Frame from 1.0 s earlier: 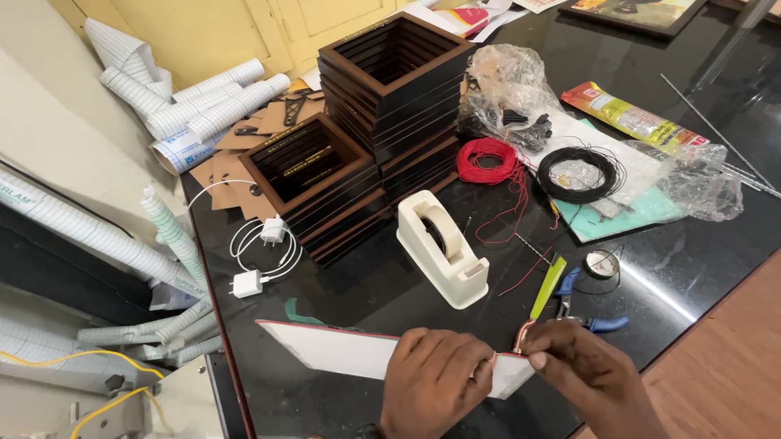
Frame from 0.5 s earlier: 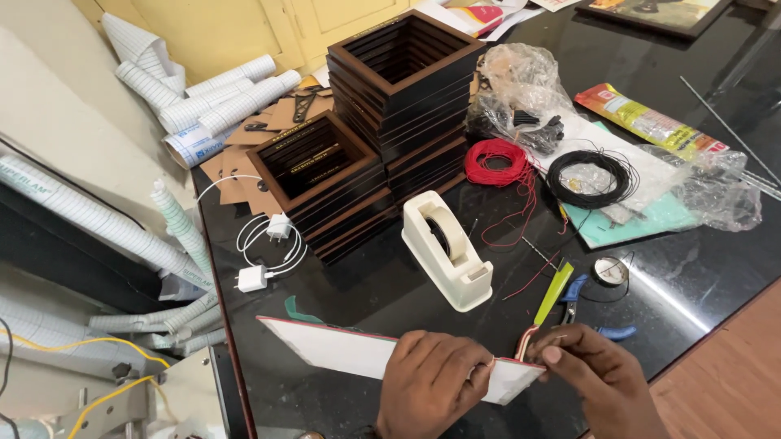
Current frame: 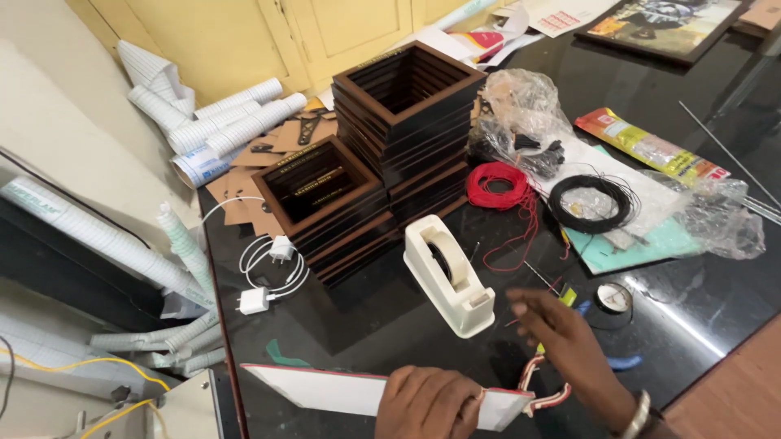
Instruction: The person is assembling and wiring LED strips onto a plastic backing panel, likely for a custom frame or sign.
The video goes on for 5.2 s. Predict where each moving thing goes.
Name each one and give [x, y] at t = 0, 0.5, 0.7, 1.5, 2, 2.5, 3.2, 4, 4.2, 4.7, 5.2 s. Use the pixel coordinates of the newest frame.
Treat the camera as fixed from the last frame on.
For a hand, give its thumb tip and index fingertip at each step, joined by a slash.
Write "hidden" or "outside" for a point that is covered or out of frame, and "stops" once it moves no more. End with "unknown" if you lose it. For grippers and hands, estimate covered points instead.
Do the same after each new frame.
piece of clear tape: hidden hidden [475, 302] [485, 365] [494, 413] [485, 414] hidden hidden hidden hidden hidden
left hand: [478, 395]/[469, 390] [475, 398]/[466, 391] [473, 399]/[466, 392] [481, 405]/[472, 386] [470, 409]/[463, 397] [464, 409]/[461, 397] [453, 417]/[477, 407] [483, 412]/[472, 406] [481, 408]/[471, 405] [484, 425]/[468, 381] [462, 411]/[464, 389]
right hand: [515, 314]/[506, 303] [473, 288]/[476, 297] [484, 299]/[489, 309] [579, 337]/[552, 332] [534, 424]/[526, 426] [514, 432]/[516, 425] [499, 428]/outside [539, 436]/[543, 414] [494, 434]/[496, 408] [508, 437]/[500, 434] outside/[507, 434]

